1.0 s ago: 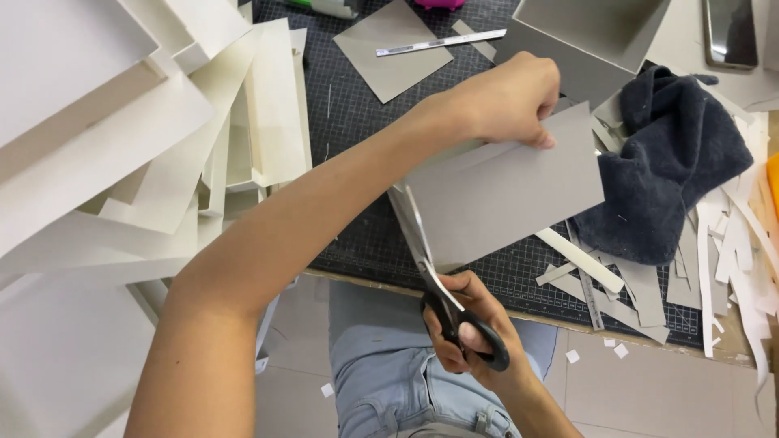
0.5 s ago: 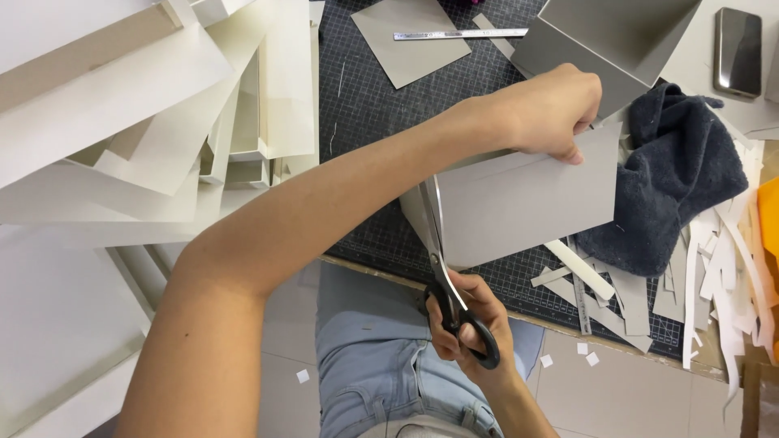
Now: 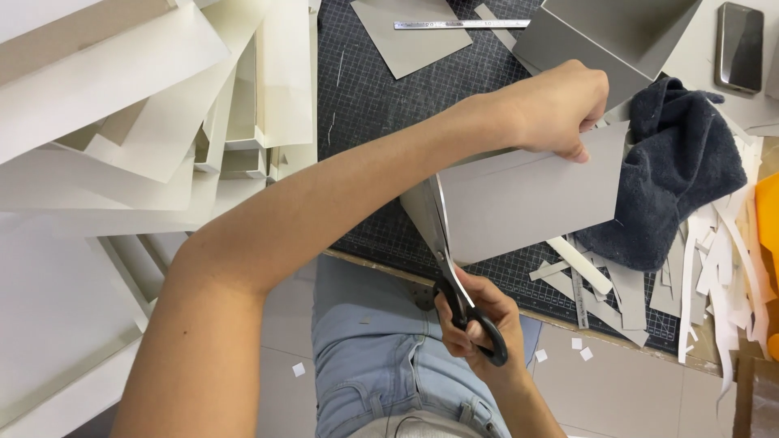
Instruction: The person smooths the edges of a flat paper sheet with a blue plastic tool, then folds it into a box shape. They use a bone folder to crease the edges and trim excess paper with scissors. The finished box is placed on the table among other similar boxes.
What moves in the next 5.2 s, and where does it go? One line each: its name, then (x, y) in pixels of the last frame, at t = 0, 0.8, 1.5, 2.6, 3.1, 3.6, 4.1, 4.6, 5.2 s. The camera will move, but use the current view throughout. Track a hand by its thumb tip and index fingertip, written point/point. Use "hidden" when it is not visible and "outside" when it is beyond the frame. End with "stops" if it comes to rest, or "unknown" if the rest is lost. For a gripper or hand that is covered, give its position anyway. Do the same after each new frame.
grey paper-covered box: (514, 192) (518, 198) (464, 195) (482, 166) (507, 185) (516, 190) (519, 187) (519, 186) (505, 206)
black-handled scissors: (450, 277) (453, 279) (452, 312) (572, 269) (596, 269) (603, 260) (598, 257) (600, 254) (515, 310)
left hand: (579, 167)/(563, 127) (580, 169)/(558, 130) (555, 163)/(555, 149) (524, 226)/(509, 217) (541, 228)/(525, 219) (545, 217)/(532, 211) (549, 213)/(533, 210) (549, 212)/(535, 208) (564, 196)/(531, 169)
right hand: (473, 333)/(454, 272) (469, 338)/(455, 275) (463, 374)/(460, 311) (536, 327)/(580, 267) (568, 298)/(611, 268) (574, 279)/(621, 262) (577, 279)/(614, 258) (579, 276)/(616, 255) (576, 387)/(522, 326)

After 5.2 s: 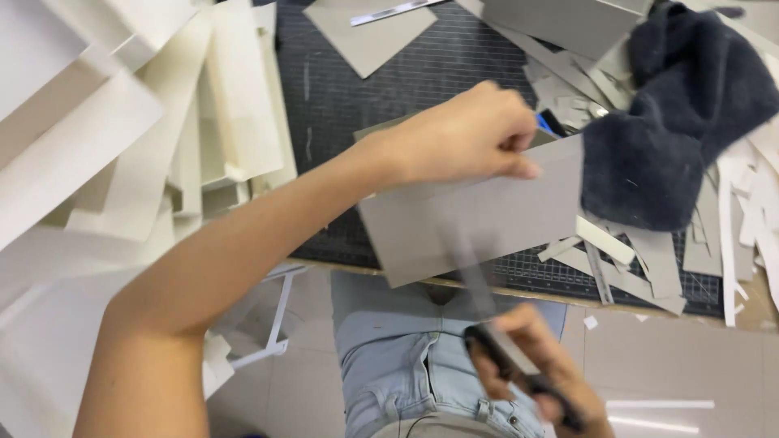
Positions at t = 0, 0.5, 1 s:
grey paper-covered box: (472, 201) (473, 184) (481, 186)
black-handled scissors: (487, 319) (393, 297) (409, 298)
left hand: (537, 178)/(491, 157) (536, 148)/(524, 119) (534, 145)/(533, 118)
right hand: (552, 402)/(500, 332) (428, 352)/(405, 307) (443, 361)/(421, 308)

